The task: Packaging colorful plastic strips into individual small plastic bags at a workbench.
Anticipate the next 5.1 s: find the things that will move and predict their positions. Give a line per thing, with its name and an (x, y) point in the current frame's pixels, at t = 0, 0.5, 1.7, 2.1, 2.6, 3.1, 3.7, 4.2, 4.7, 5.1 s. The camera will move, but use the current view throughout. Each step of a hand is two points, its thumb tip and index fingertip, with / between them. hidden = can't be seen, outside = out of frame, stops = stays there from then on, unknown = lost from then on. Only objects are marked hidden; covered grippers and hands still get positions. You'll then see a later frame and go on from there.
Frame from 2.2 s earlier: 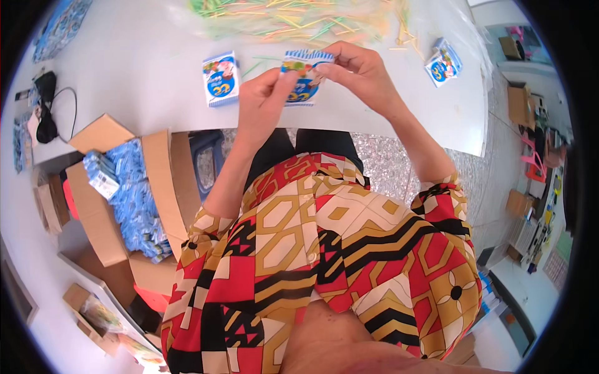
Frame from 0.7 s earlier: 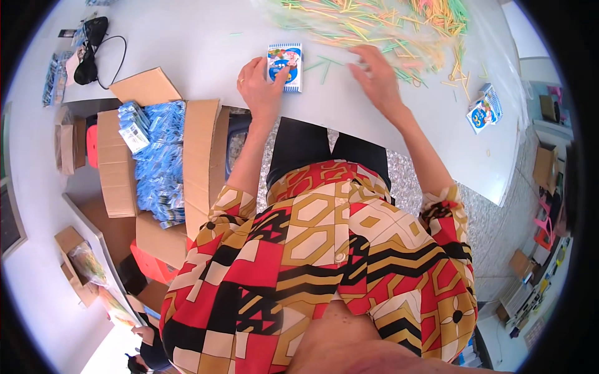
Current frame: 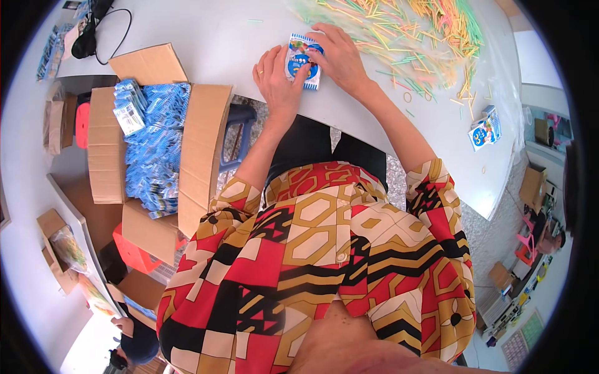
small blue and white plastic bag: (303, 62) (305, 62) (305, 63) (303, 63) (349, 91) (374, 106) (395, 111) (399, 112) (403, 113) (401, 108)
left hand: (306, 69)/(285, 49) (306, 68)/(282, 49) (305, 66)/(287, 45) (303, 62)/(284, 42) (335, 97)/(337, 91) (352, 100)/(354, 104) (364, 97)/(359, 99) (370, 105)/(375, 100) (370, 105)/(360, 110) (358, 104)/(349, 104)
right hand: (309, 53)/(310, 38) (309, 51)/(314, 48) (313, 54)/(299, 39) (310, 48)/(311, 42) (343, 78)/(351, 68) (364, 89)/(365, 74) (386, 103)/(389, 87) (398, 93)/(397, 84) (394, 104)/(401, 91) (389, 114)/(391, 107)

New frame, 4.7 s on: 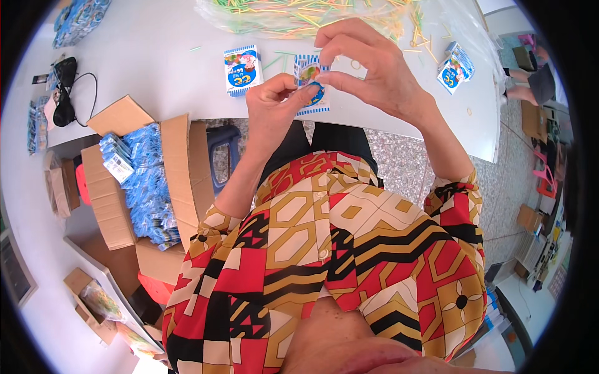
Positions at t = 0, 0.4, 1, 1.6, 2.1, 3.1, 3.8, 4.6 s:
small blue and white plastic bag: (312, 82) (305, 84) (315, 90) (304, 72) (305, 72) (308, 77) (313, 73) (308, 75)
bunch of pink plastic strips: hidden hidden hidden hidden outside (354, 17) (360, 7) (336, 29)
left hand: (312, 89)/(305, 97) (305, 92)/(295, 96) (316, 93)/(313, 89) (308, 77)/(308, 62) (311, 79)/(310, 63) (312, 85)/(312, 69) (314, 79)/(312, 74) (313, 82)/(306, 82)
right hand: (327, 79)/(326, 63) (329, 90)/(325, 82) (340, 76)/(334, 68) outside outside (360, 13)/(361, 12) outside (349, 18)/(351, 21)

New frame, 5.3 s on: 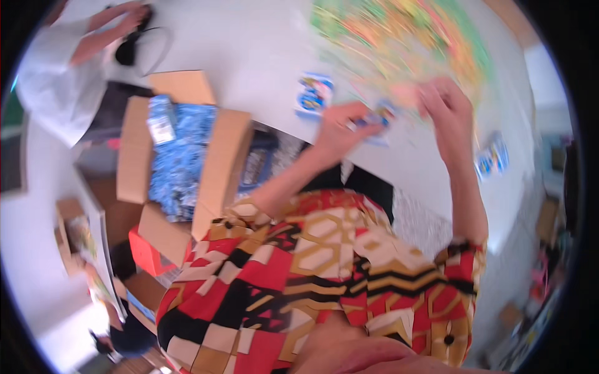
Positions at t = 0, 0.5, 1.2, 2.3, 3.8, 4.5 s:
bunch of pink plastic strips: (410, 94) (411, 97) (393, 121) (401, 118) (391, 117) (390, 118)
left hand: (375, 130)/(365, 126) (372, 131)/(373, 121) (378, 136)/(381, 127) (378, 133)/(379, 124) (379, 134)/(378, 131) (379, 137)/(375, 136)
right hand: (420, 91)/(418, 92) (423, 96)/(418, 89) (409, 133)/(412, 129) (421, 125)/(420, 116) (439, 87)/(417, 84) (410, 108)/(396, 83)

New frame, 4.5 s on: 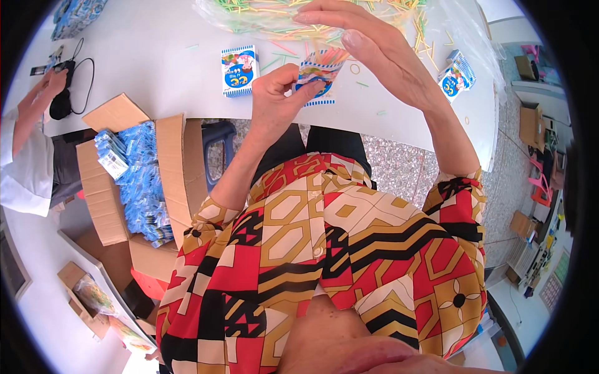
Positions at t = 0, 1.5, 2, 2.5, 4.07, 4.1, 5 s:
small blue and white plastic bag: (317, 80) (352, 60) (422, 73) (450, 79) (462, 83) stops
small blue and white plastic bag: (239, 69) (239, 69) (239, 69) (239, 69) (293, 82) (293, 83) (283, 85)
left hand: (319, 86)/(314, 87) (276, 64)/(295, 61) (315, 92)/(319, 77) (239, 76)/(216, 64) (298, 83)/(297, 76) (298, 83)/(297, 76) (291, 88)/(282, 80)
right hand: (332, 40)/(307, 19) (335, 68)/(327, 46) (425, 86)/(422, 83) (450, 82)/(455, 84) (305, 72)/(302, 54) (307, 72)/(304, 52) (305, 90)/(304, 80)

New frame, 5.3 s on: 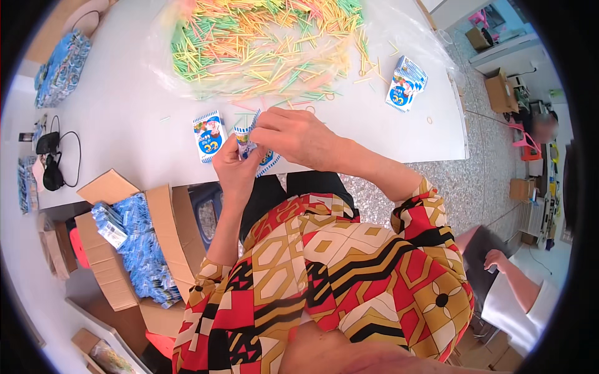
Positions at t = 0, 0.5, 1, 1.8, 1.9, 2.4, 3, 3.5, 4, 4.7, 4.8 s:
small blue and white plastic bag: (255, 145) (247, 134) (258, 130) (267, 135) (266, 136) (266, 138) (261, 133) stops
bunch of yellow plastic strips: hidden hidden hidden (327, 13) (327, 12) (337, 4) (324, 40) (305, 59) (275, 101) (278, 122) (280, 114)
left hand: (263, 145)/(255, 140) (257, 140)/(251, 141) (260, 132)/(258, 121) (268, 142)/(266, 125) (267, 143)/(266, 126) (267, 144)/(265, 129) (264, 138)/(262, 122) (268, 132)/(266, 122) (267, 130)/(265, 122) (272, 135)/(271, 127) (273, 136)/(272, 127)
right hand: (268, 144)/(259, 138) (270, 147)/(261, 142) (312, 40)/(307, 35) (343, 25)/(332, 20) (343, 25)/(332, 20) (343, 6)/(339, 3) (328, 41)/(327, 35) (317, 54)/(312, 47) (294, 103)/(287, 98) (302, 127)/(292, 125) (303, 122)/(295, 122)

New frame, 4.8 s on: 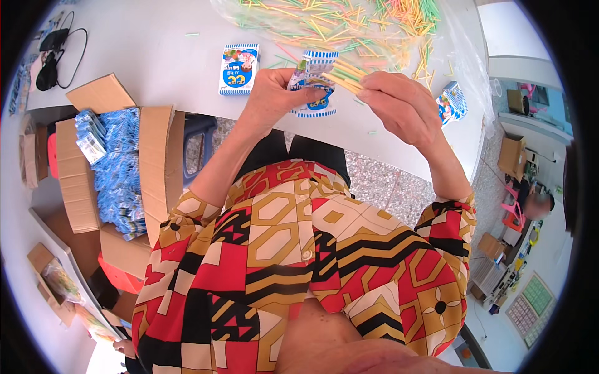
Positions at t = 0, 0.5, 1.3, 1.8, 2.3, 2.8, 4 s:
small blue and white plastic bag: (314, 83) (316, 89) (315, 88) (317, 89) (315, 88) (321, 88) (322, 71)
bunch of yellow plastic strips: (348, 77) (341, 89) (350, 80) (348, 86) (343, 86) (345, 80) hidden
left hand: (321, 94)/(322, 85) (323, 99)/(324, 91) (319, 97)/(317, 87) (322, 99)/(325, 88) (320, 98)/(322, 88) (323, 98)/(324, 87) (310, 77)/(313, 67)
right hand: (366, 96)/(364, 93) (365, 118)/(354, 108) (363, 83)/(361, 74) (365, 90)/(363, 83) (350, 94)/(344, 81) (417, 58)/(410, 49) (364, 64)/(364, 59)

